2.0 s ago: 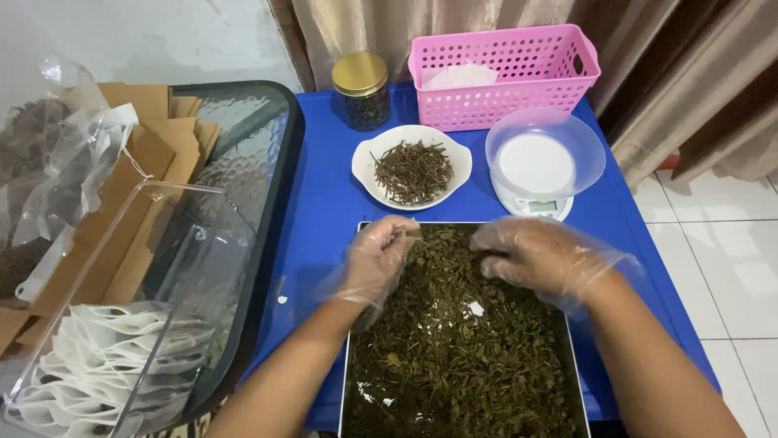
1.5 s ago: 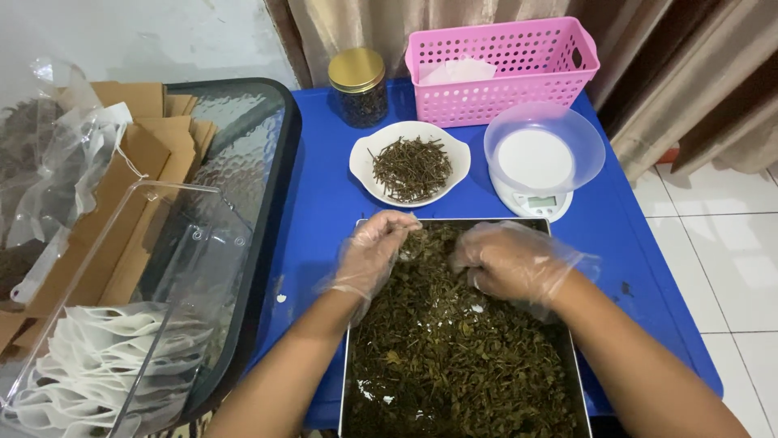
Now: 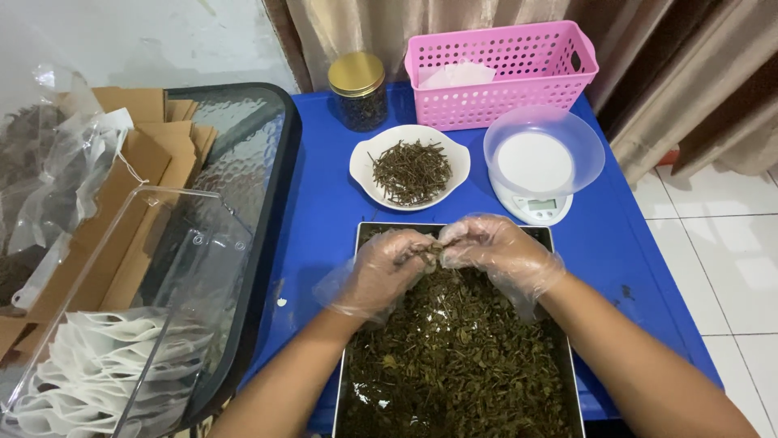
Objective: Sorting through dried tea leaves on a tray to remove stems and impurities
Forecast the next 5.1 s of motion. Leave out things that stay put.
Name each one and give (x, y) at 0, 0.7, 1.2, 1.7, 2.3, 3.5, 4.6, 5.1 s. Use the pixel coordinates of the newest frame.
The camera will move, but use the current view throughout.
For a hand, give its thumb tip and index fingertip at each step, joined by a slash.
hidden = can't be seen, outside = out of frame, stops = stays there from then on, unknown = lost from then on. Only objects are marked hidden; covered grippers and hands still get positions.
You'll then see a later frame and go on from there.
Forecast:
left hand: (438, 260)/(441, 242) (437, 255)/(436, 242) (434, 253)/(438, 244) (439, 252)/(438, 239) (440, 261)/(436, 246) (428, 253)/(433, 245) (440, 259)/(441, 244) (437, 259)/(434, 256)
right hand: (448, 254)/(441, 235) (443, 249)/(435, 243) (448, 240)/(437, 236) (454, 231)/(445, 233) (449, 250)/(443, 240) (454, 314)/(458, 296) (439, 263)/(429, 257) (451, 230)/(444, 233)

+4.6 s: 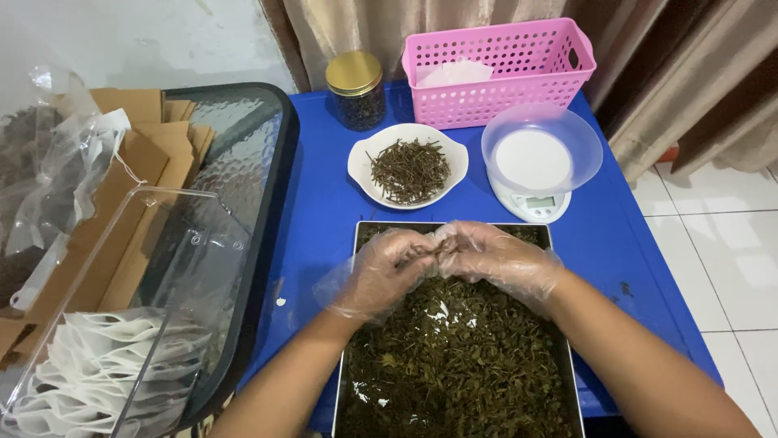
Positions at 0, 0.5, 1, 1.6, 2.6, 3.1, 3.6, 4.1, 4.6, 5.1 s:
left hand: (438, 257)/(439, 242) (435, 258)/(432, 254) (440, 297)/(444, 269) (444, 268)/(436, 271) (439, 255)/(436, 252) (441, 254)/(438, 253) (441, 255)/(439, 255) (432, 258)/(435, 256) (430, 282)/(438, 267) (427, 264)/(432, 249)
right hand: (437, 261)/(428, 256) (449, 228)/(443, 231) (462, 213)/(460, 218) (454, 232)/(434, 232) (447, 234)/(441, 242) (467, 222)/(476, 221) (435, 251)/(439, 260) (485, 204)/(487, 213) (479, 226)/(482, 217) (470, 248)/(466, 249)

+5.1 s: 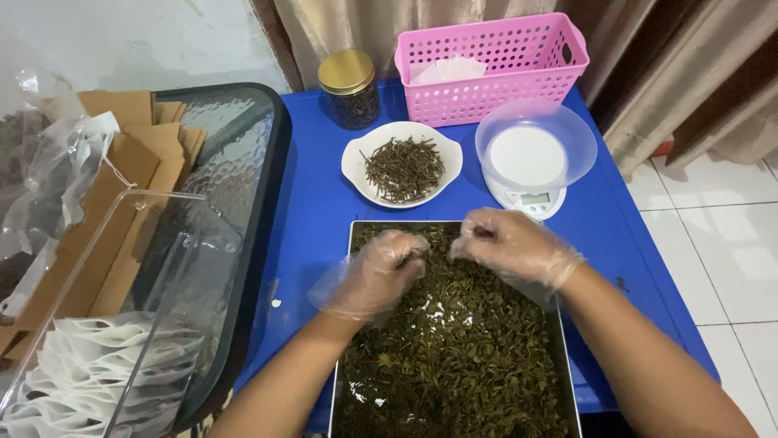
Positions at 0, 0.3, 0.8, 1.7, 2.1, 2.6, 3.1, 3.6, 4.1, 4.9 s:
small bunch of brown tea stems: (481, 231) (471, 248) (490, 244) (475, 239) hidden hidden hidden hidden hidden hidden
left hand: (422, 262)/(426, 247) (420, 257)/(425, 245) (433, 288)/(449, 263) (429, 256)/(430, 230) (425, 256)/(422, 218) (424, 258)/(423, 221) (428, 262)/(431, 232) (436, 268)/(435, 240) (452, 286)/(441, 265) (408, 245)/(408, 238)
right hand: (464, 246)/(460, 247) (460, 265)/(462, 255) (480, 261)/(490, 247) (451, 252)/(444, 248) (454, 227)/(445, 246) (448, 233)/(436, 238) (422, 271)/(429, 267) (440, 267)/(423, 254) (435, 283)/(431, 269) (441, 231)/(436, 246)

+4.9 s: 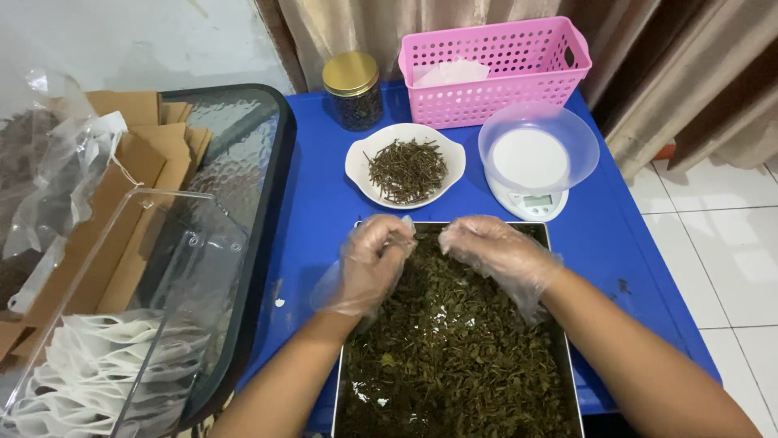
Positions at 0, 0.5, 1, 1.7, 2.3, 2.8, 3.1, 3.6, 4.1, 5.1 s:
left hand: (412, 245)/(412, 238) (446, 313)/(445, 264) (429, 294)/(439, 265) (416, 284)/(431, 269) (418, 266)/(432, 238) (424, 265)/(430, 224) (421, 262)/(426, 223) (426, 286)/(432, 267) (427, 284)/(418, 270) (429, 264)/(434, 252)
right hand: (446, 230)/(440, 246) (464, 165)/(451, 167) (420, 124)/(424, 110) (422, 170)/(427, 166) (453, 249)/(447, 231) (477, 254)/(466, 243) (466, 252)/(452, 242) (464, 267)/(453, 239) (459, 255)/(453, 251) (458, 250)/(451, 243)

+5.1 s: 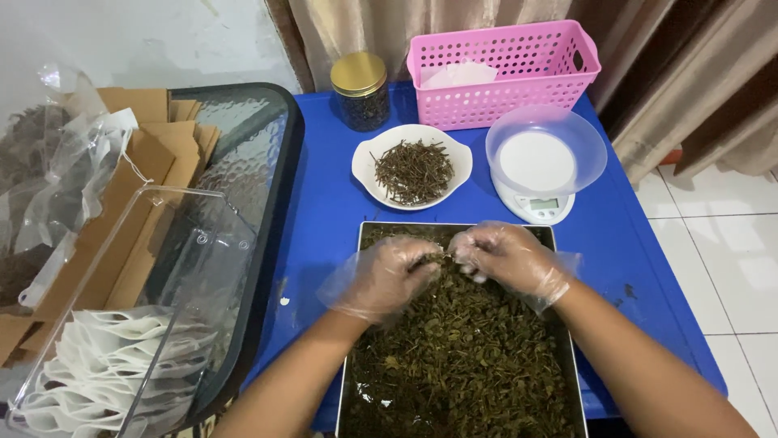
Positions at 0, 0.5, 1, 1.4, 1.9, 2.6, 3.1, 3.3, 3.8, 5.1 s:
thin dried tea sprig: hidden hidden hidden hidden hidden (439, 267) (439, 252) (441, 260) hidden (452, 244)
left hand: (436, 265)/(441, 254) (434, 262)/(442, 248) (441, 272)/(450, 262) (412, 249)/(419, 258) (430, 289)/(428, 267) (430, 278)/(438, 266) (443, 261)/(439, 259) (450, 268)/(445, 264) (452, 294)/(451, 276) (436, 257)/(445, 252)
right hand: (465, 253)/(457, 245) (464, 242)/(454, 236) (457, 267)/(446, 260) (465, 253)/(453, 246) (449, 250)/(443, 255) (453, 278)/(454, 277) (458, 258)/(453, 255) (454, 262)/(446, 260) (464, 245)/(451, 238) (464, 246)/(459, 232)

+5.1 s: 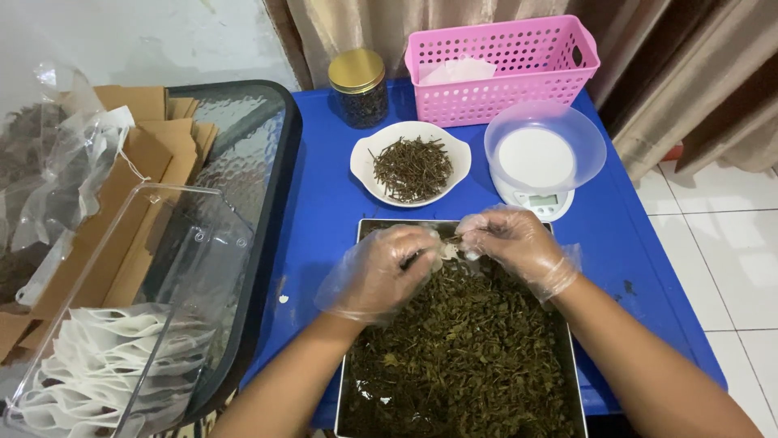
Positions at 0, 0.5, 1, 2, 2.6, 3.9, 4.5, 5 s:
left hand: (433, 254)/(442, 249) (444, 263)/(437, 257) (429, 267)/(420, 275) (427, 292)/(430, 276) (433, 254)/(431, 233) (431, 253)/(435, 215) (428, 253)/(432, 212) (423, 253)/(439, 242)
right hand: (462, 242)/(456, 229) (458, 251)/(450, 237) (466, 242)/(458, 230) (428, 177)/(426, 143) (457, 300)/(454, 270) (453, 269)/(445, 254) (472, 241)/(458, 234) (462, 234)/(451, 235)

